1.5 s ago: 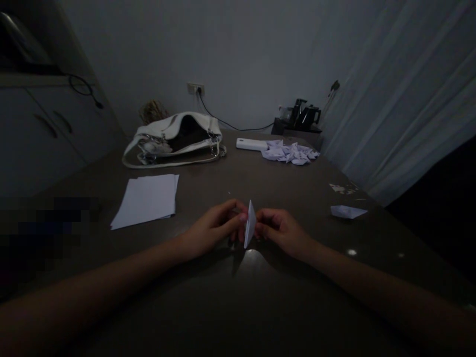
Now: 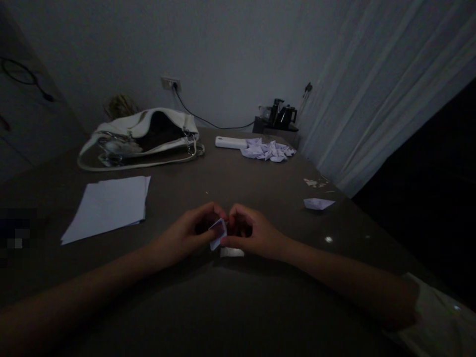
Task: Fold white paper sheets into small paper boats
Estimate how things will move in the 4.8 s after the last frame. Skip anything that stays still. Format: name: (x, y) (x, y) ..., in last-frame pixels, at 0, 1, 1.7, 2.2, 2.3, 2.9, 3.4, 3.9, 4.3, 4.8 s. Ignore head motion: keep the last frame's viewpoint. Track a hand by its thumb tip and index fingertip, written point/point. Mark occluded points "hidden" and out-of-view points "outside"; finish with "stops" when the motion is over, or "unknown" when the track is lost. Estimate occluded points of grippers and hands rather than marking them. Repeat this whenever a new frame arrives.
folded white paper boat: (219, 233) (224, 220) (226, 223) (223, 220) (224, 220) (225, 223) (219, 216) (222, 226) (220, 234) (223, 223)
left hand: (226, 228)/(228, 223) (226, 223)/(228, 207) (226, 216)/(224, 219) (223, 214)/(222, 216) (225, 214)/(223, 216) (228, 220)/(222, 225) (223, 211)/(215, 218) (226, 223)/(223, 226) (226, 222)/(219, 236) (230, 227)/(228, 233)
right hand: (220, 248)/(231, 229) (231, 222)/(221, 216) (235, 220)/(229, 228) (223, 228)/(223, 225) (223, 228)/(224, 227) (222, 232)/(227, 230) (225, 222)/(227, 231) (227, 219)/(231, 229) (226, 223)/(230, 233) (230, 216)/(234, 226)

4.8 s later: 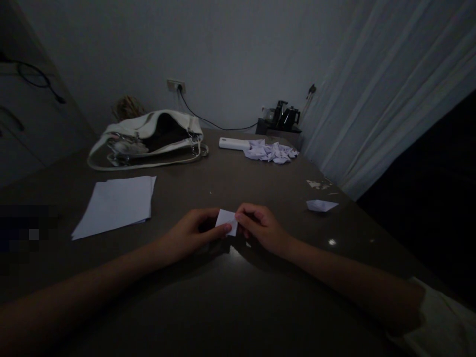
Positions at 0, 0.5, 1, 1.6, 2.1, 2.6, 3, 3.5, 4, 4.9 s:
folded white paper boat: (227, 222) (226, 229) (229, 221) (228, 225) (229, 233) (233, 245) (231, 221) (230, 223) (230, 231) (229, 225)
left hand: (234, 226)/(231, 233) (233, 227)/(227, 237) (230, 225)/(226, 240) (228, 219)/(223, 238) (230, 222)/(218, 246) (234, 237)/(226, 254) (233, 228)/(227, 243) (229, 222)/(220, 230) (231, 227)/(227, 228) (227, 216)/(223, 218)
right hand: (234, 216)/(237, 226) (226, 235)/(233, 247) (227, 229)/(230, 239) (225, 239)/(232, 253) (229, 241)/(239, 258) (230, 228)/(240, 247) (226, 233)/(231, 246) (229, 226)/(229, 236) (229, 226)/(232, 224) (233, 217)/(236, 216)

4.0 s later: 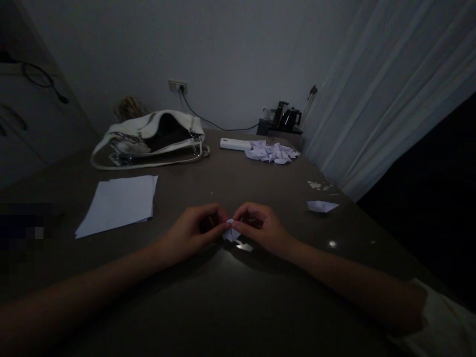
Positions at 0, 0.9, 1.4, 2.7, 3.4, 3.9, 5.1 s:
folded white paper boat: (231, 231) (230, 225) (230, 212) (229, 217) stops
left hand: (233, 227)/(228, 228) (228, 215)/(225, 218) (217, 207)/(218, 206) (233, 230)/(225, 219) (230, 220)/(228, 218) (232, 222)/(228, 227) (234, 226)/(222, 234)
right hand: (230, 226)/(234, 224) (234, 217)/(238, 216) (244, 205)/(248, 207) (246, 206)/(249, 207) (230, 227)/(233, 217) (230, 226)/(237, 219) (241, 205)/(239, 228)

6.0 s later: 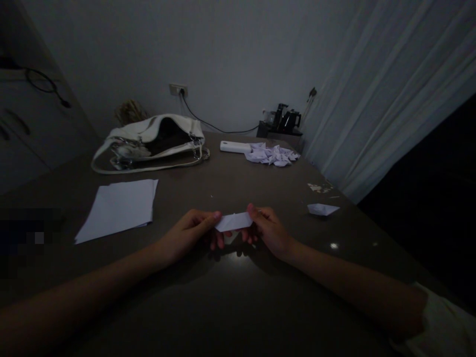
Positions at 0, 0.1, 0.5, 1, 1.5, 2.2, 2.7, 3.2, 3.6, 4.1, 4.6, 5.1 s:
folded white paper boat: (234, 221) (234, 222) (234, 225) (234, 221) (237, 223) (232, 227) (234, 225) (227, 232) (232, 228) (232, 224) stops
left hand: (229, 215)/(225, 245) (232, 222)/(227, 243) (234, 234)/(227, 245) (227, 215)/(226, 246) (228, 219)/(228, 249) (234, 240)/(227, 248) (234, 239)/(230, 244) (229, 226)/(224, 240) (232, 231)/(231, 227) (232, 230)/(231, 221) (230, 229)/(234, 224) (232, 229)/(231, 225)
right hand: (248, 204)/(243, 233) (247, 204)/(242, 232) (238, 219)/(236, 240) (250, 204)/(241, 240) (252, 205)/(246, 239) (232, 232)/(232, 242) (231, 232)/(238, 240) (229, 240)/(230, 239) (230, 232)/(231, 229) (229, 231)/(228, 223) stops

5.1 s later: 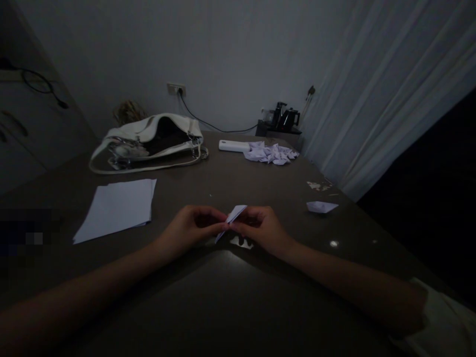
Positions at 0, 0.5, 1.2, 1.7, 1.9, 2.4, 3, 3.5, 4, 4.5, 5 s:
folded white paper boat: (231, 220) (231, 223) (227, 216) (230, 217) (229, 216) (225, 215) (223, 214) (223, 216) (222, 216) (228, 222) (225, 225)
left hand: (230, 227)/(230, 224) (233, 232)/(229, 230) (226, 217)/(221, 220) (224, 218)/(221, 218) (223, 217)/(221, 219) (219, 213)/(215, 215) (219, 211)/(218, 213) (218, 212)/(219, 221) (214, 208)/(220, 216) (226, 217)/(230, 219) (223, 221)/(227, 228)
right hand: (229, 228)/(226, 223) (229, 233)/(232, 225) (236, 218)/(233, 222) (237, 217)/(236, 223) (234, 219)/(234, 225) (231, 224)/(223, 225) (230, 227)/(222, 222) (230, 230)/(221, 220) (230, 228)/(224, 222) (235, 219)/(236, 229) (235, 221)/(237, 233)

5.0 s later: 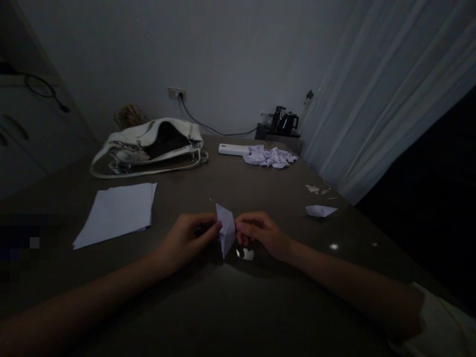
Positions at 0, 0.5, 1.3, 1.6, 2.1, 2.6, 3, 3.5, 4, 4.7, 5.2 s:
folded white paper boat: (225, 230) (227, 222) (223, 224) (224, 225) (229, 216) (229, 207) (232, 216) (229, 223) (229, 221) (232, 201) (235, 213)
left hand: (223, 225)/(227, 233) (222, 229)/(225, 220) (217, 224)/(221, 229) (218, 225)/(221, 229) (221, 222)/(224, 220) (224, 231)/(221, 231) (222, 223)/(223, 220) (221, 226)/(223, 226) (218, 223)/(219, 226) (225, 223)/(214, 216) (227, 222)/(226, 216)
right hand: (234, 226)/(237, 238) (239, 219)/(238, 229) (241, 223)/(227, 227) (241, 223)/(229, 228) (240, 215)/(238, 222) (243, 213)/(238, 215) (242, 211)/(245, 223) (241, 217)/(243, 229) (241, 217)/(242, 226) (245, 210)/(239, 212) (240, 217)/(237, 217)

